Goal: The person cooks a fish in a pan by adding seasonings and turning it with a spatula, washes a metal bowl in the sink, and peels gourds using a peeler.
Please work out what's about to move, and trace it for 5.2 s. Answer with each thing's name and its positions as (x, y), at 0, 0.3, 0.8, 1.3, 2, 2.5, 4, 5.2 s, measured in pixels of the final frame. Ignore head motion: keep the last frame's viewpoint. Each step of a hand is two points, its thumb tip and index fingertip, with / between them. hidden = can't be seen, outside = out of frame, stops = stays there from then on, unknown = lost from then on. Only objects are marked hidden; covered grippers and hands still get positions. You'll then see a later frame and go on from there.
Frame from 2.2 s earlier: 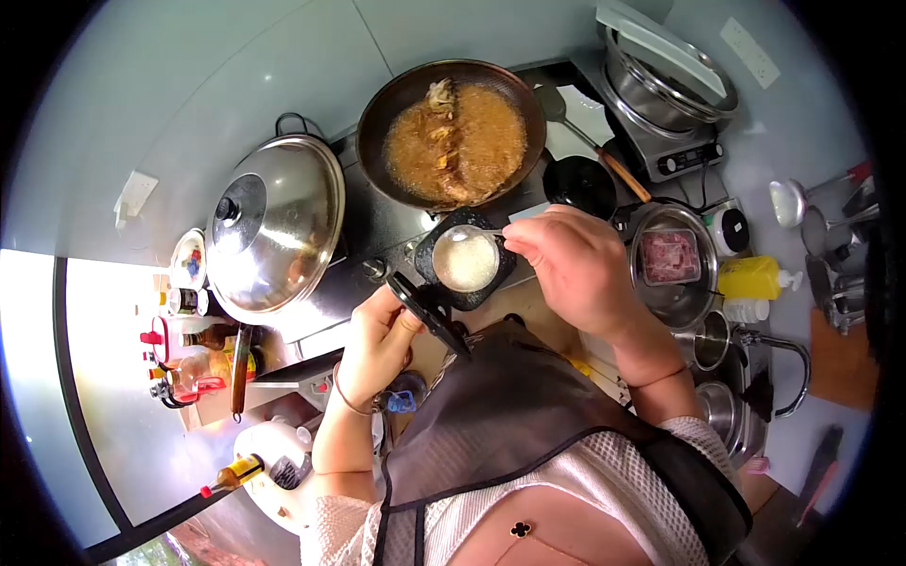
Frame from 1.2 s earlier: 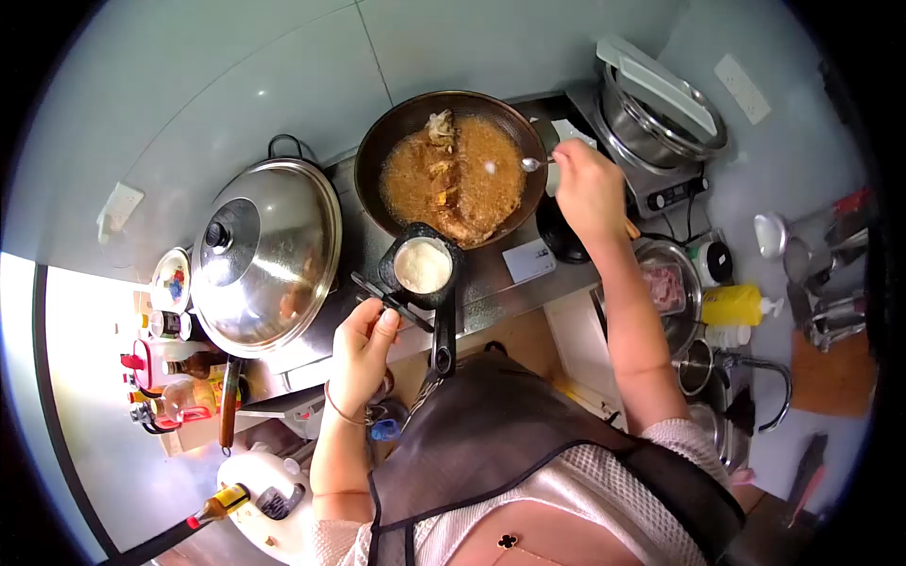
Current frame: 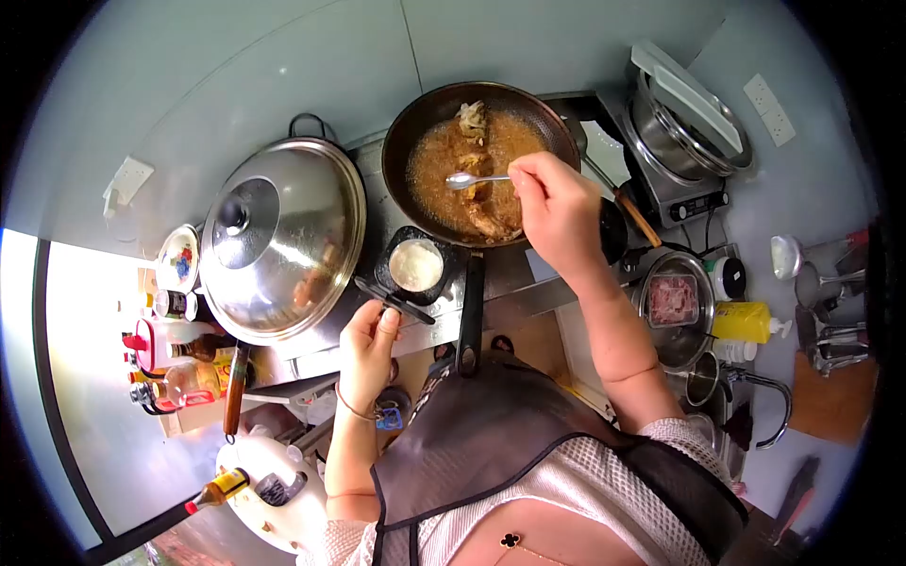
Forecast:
seasoning jar with black flip lid: (416, 266) (387, 286) (336, 355) (358, 336) hidden hidden hidden hidden
small metal seasoning spoon: (476, 180) (409, 272) (336, 316) (379, 292) hidden hidden hidden hidden
round metal stove knob: hidden hidden (428, 274) (440, 252) hidden hidden (427, 278) (427, 278)
left hand: (396, 310)/(399, 321) (357, 332)/(372, 331) (301, 405)/(324, 397) (313, 390)/(338, 378) unknown
right hand: (517, 169)/(517, 169) (597, 216)/(581, 210) (426, 282)/(429, 278) (425, 281)/(427, 280) (609, 431)/(618, 423) (620, 414)/(629, 409) (366, 419)/(358, 402) (275, 429)/(269, 421)

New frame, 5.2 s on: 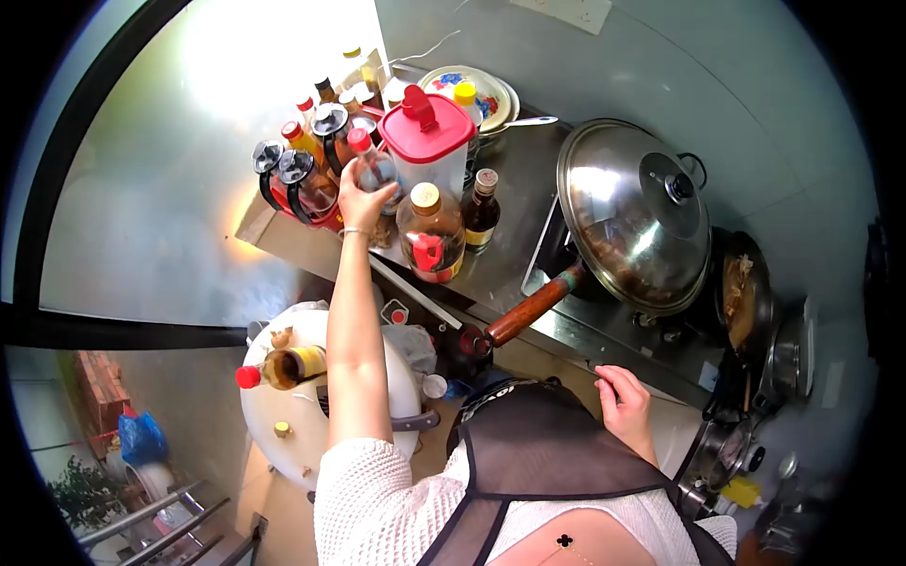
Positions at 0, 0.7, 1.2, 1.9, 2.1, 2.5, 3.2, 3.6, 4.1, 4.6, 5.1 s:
sauce bottle with red cap and yellow label: (290, 366) (290, 366) (410, 389) (627, 399) (704, 390) (772, 408) (762, 381) (764, 379) (765, 373) (785, 361) (761, 350)
left hand: (395, 185)/(353, 160) (310, 365)/(262, 407) (418, 422)/(380, 398) (678, 446)/(698, 396) (746, 444)/(777, 389) (740, 436)/(750, 427) (673, 400)/(669, 395) (673, 402)/(669, 397) (671, 403)/(669, 397) (668, 404)/(666, 399) (660, 406)/(658, 400)
right hand: (604, 382)/(602, 371) (574, 373)/(569, 362) (466, 500)/(441, 497) (743, 444)/(750, 447) (748, 451)/(799, 409) (765, 420)/(791, 406) (754, 397)/(778, 381) (757, 394)/(779, 376) (758, 390)/(779, 370) (774, 371)/(797, 358) (754, 370)/(778, 342)

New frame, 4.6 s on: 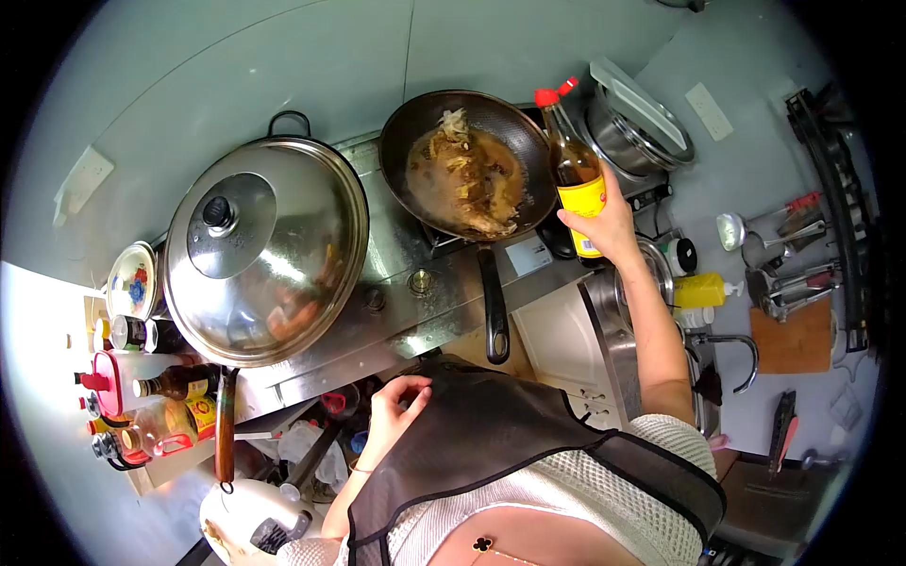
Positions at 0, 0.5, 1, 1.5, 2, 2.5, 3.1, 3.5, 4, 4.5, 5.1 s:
sauce bottle with red cap and yellow label: (578, 181) (517, 210) (515, 200) (513, 187) (250, 505) outside (209, 542) stops
cleaver: (280, 534) (280, 534) (280, 534) (280, 534) (280, 534) (280, 534) (280, 534) (280, 534) (272, 536) outside (285, 563)
chunk of ginger: outside outside outside outside outside outside outside outside (286, 558) (290, 545) (292, 547)
left hand: (428, 391)/(425, 384) (414, 405)/(412, 397) unknown
right hand: (566, 213)/(595, 158) (525, 245)/(536, 175) unknown

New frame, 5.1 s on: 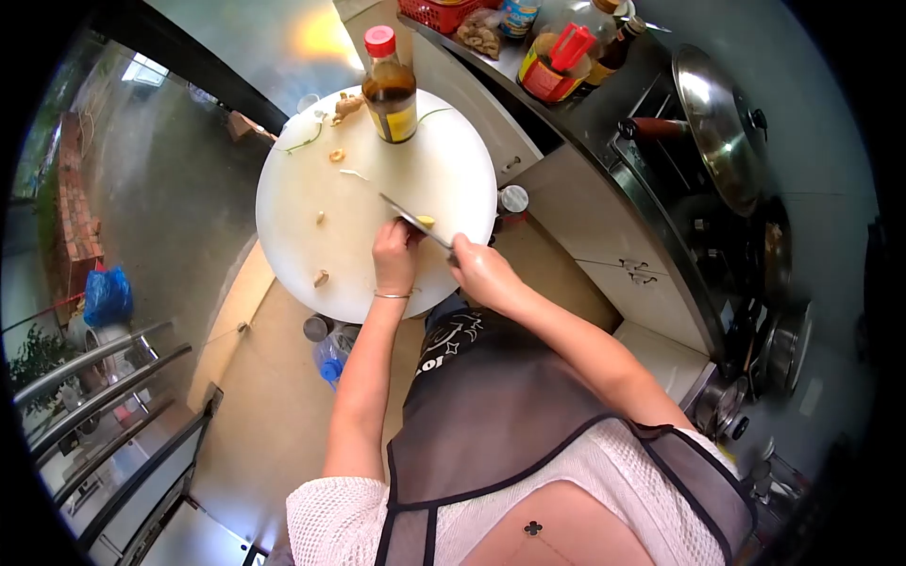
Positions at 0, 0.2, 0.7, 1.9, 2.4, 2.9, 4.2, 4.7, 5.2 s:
dark frying pan with fish: (774, 248) (774, 248) (774, 248) (774, 248) (774, 248) (774, 248) (789, 265) (778, 255) (779, 254)
cleaver: (420, 225) (401, 221) (502, 220) (452, 211) (424, 213) stops
chunk of ginger: (412, 228) (399, 231) (353, 225) (353, 225) (353, 225) hidden hidden hidden hidden
ginger slice: (426, 221) (426, 221) (455, 217) (402, 230) (666, 242) (789, 246) hidden hidden hidden
ginger slice: hidden hidden hidden hidden (673, 247) (803, 306) hidden hidden hidden
metal spatula with wooden handle: hidden hidden hidden hidden (757, 332) (757, 332) (779, 326) (806, 329) (804, 305)
left hand: (415, 236)/(412, 228) (399, 237)/(395, 225) (447, 234)/(454, 217) (390, 222)/(394, 216) (669, 250)/(665, 239) (791, 249)/(792, 242) (777, 315)/(769, 310) (753, 311)/(748, 305) (754, 314)/(750, 311)
right hand: (454, 269)/(461, 255) (436, 257)/(444, 241) (520, 291)/(521, 249) (480, 265)/(469, 241) (683, 255)/(675, 246) (803, 307)/(804, 306) (769, 361)/(768, 360) (798, 377)/(803, 373) (806, 342)/(808, 340)

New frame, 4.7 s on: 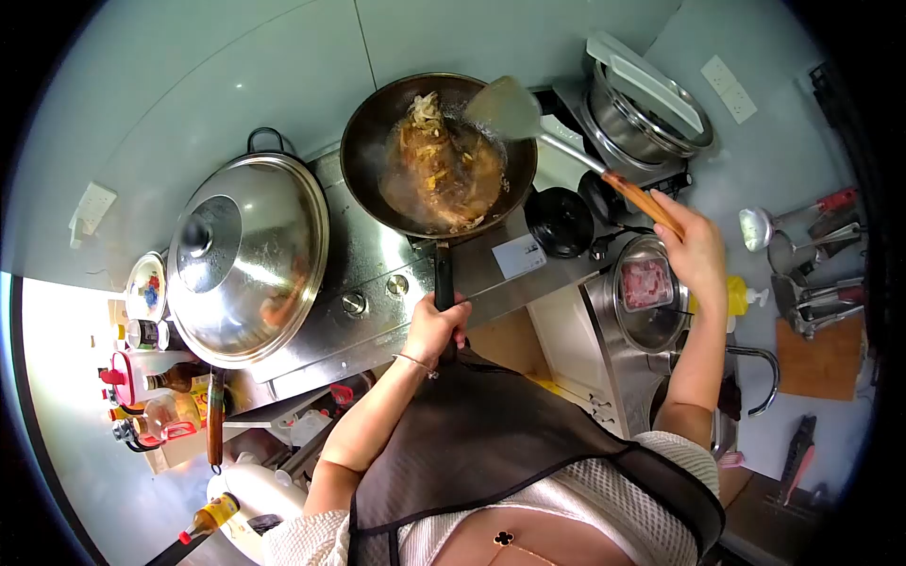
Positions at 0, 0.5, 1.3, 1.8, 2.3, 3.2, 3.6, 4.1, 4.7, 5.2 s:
metal spatula with wooden handle: (578, 156) (492, 197) (539, 134) (502, 138) (481, 123) (318, 149) (353, 186) (388, 168) (433, 148) (435, 90)
left hand: (468, 305)/(460, 301) (468, 314)/(464, 313) (474, 322)/(464, 315) (475, 327)/(466, 319) (478, 326)/(469, 319) (484, 326)/(472, 318) (486, 325)/(475, 317) (485, 323)/(476, 316) (478, 324)/(471, 315) (468, 311)/(460, 306)
right hand: (661, 224)/(664, 196) (574, 226)/(574, 212) (615, 104)/(597, 100) (578, 123)/(555, 111) (554, 90)/(532, 86) (309, 86)/(318, 79) (327, 161)/(320, 154) (373, 147)/(367, 136) (468, 108)/(473, 108) (483, 93)/(488, 89)

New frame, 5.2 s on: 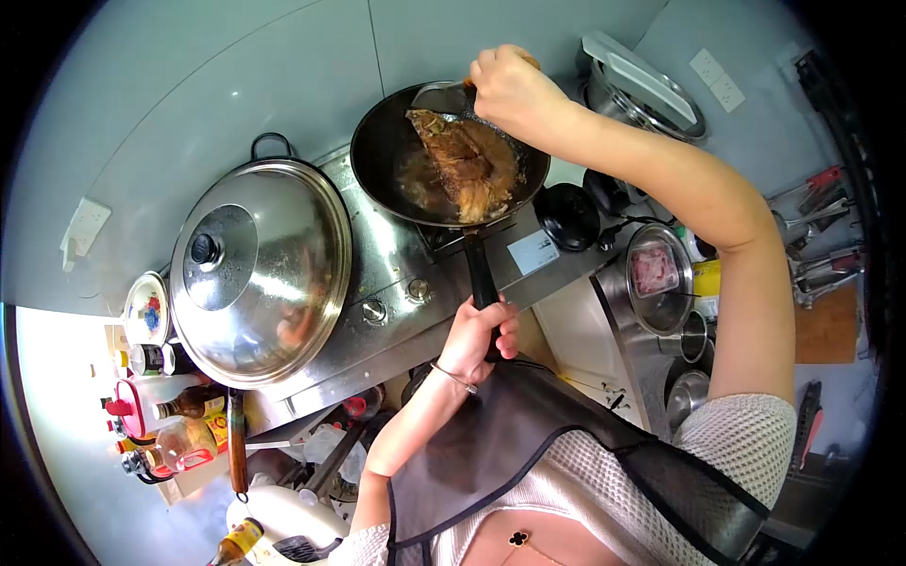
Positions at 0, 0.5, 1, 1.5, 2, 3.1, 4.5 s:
metal spatula with wooden handle: (462, 89) (462, 77) (587, 107) (573, 178) (588, 202) stops
round metal stove knob: (418, 291) (418, 291) (418, 291) (418, 291) (405, 283) (423, 288) (456, 310)
left hand: (511, 306)/(502, 301) (510, 292)/(504, 289) (501, 312)/(504, 315) (448, 298)/(464, 310) (427, 287)/(415, 275) (429, 295)/(418, 281) (481, 379)/(478, 376)
right hand: (514, 93)/(519, 89) (520, 79)/(521, 73) (642, 155)/(639, 133) (592, 216)/(598, 206) (502, 306)/(463, 325) (503, 310)/(460, 317) (618, 449)/(615, 444)

